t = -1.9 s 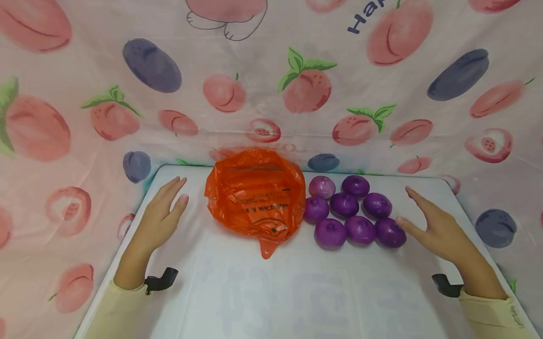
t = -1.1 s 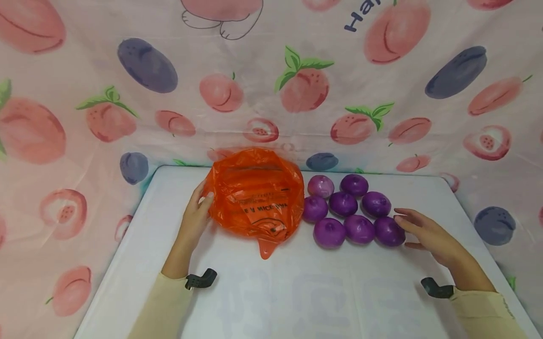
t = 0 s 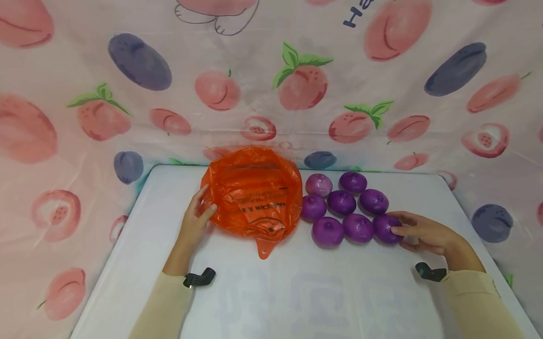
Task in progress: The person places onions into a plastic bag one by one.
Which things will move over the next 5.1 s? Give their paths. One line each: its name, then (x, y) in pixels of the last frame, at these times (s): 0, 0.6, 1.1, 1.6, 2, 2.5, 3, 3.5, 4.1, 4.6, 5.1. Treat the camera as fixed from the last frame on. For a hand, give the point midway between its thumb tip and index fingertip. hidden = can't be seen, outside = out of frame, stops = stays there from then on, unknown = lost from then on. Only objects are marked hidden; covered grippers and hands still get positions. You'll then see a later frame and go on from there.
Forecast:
purple onion: (388, 229) (390, 227) (389, 224) (382, 216) (354, 206) (324, 196) (303, 189) (279, 183) (253, 176) (240, 176) (236, 180)
right hand: (390, 222) (393, 219) (393, 217) (384, 208) (356, 198) (327, 188) (304, 181) (281, 175) (254, 167) (239, 167) (237, 172)

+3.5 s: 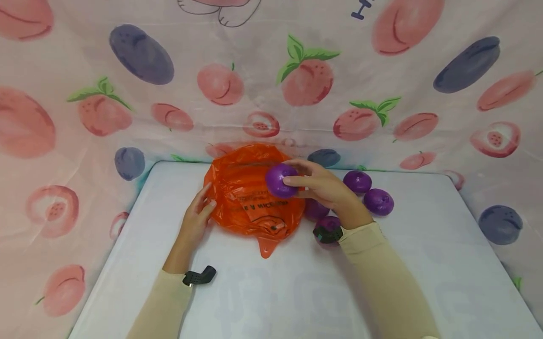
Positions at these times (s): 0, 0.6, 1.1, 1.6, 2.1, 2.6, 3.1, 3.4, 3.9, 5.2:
purple onion: (283, 181) (256, 173) (242, 173) (238, 178) (235, 183) (233, 185) stops
right hand: (284, 173) (257, 165) (242, 165) (239, 170) (235, 177) (233, 177) (235, 178) (233, 178) (232, 175) (299, 160)

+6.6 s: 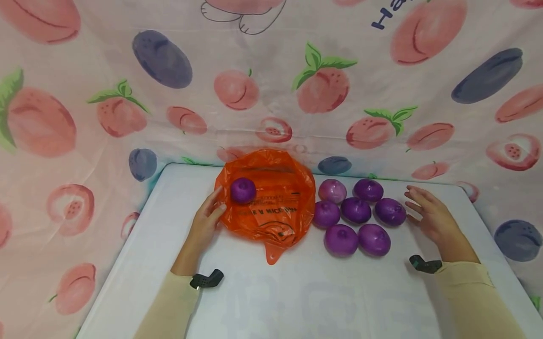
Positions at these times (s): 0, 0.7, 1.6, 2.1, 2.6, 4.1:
purple onion: (390, 212) (389, 212) (389, 212) (389, 211) (390, 211) (339, 179)
right hand: (409, 190) (395, 203) (393, 205) (392, 205) (394, 205) (343, 173)

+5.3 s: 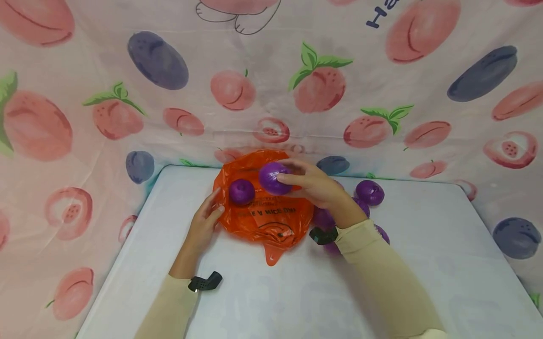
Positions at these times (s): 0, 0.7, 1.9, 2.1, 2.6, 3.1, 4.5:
purple onion: (276, 178) (257, 186) (253, 189) (255, 192) (258, 197) stops
right hand: (279, 171) (260, 178) (255, 183) (256, 185) (258, 190) (259, 191) (255, 182)

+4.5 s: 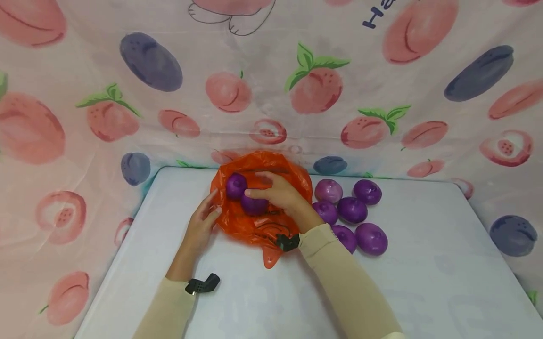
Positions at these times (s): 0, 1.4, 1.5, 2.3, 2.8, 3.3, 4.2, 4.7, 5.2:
right hand: (252, 183) (318, 177) (323, 179) (343, 187) (345, 189) (348, 192) (345, 207) (340, 210) (341, 211)

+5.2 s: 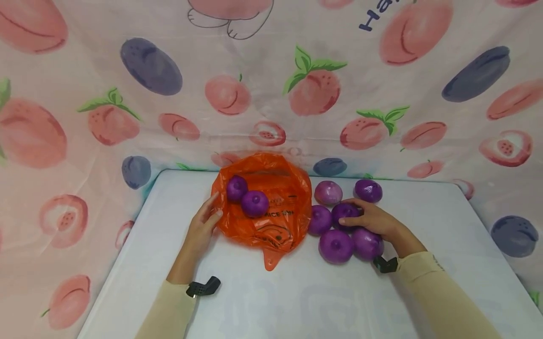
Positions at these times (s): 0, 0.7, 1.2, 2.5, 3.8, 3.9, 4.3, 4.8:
purple onion: (346, 217) (348, 213) (329, 204) (270, 197) (252, 213) stops
right hand: (341, 212) (347, 206) (328, 196) (265, 191) (248, 208) stops

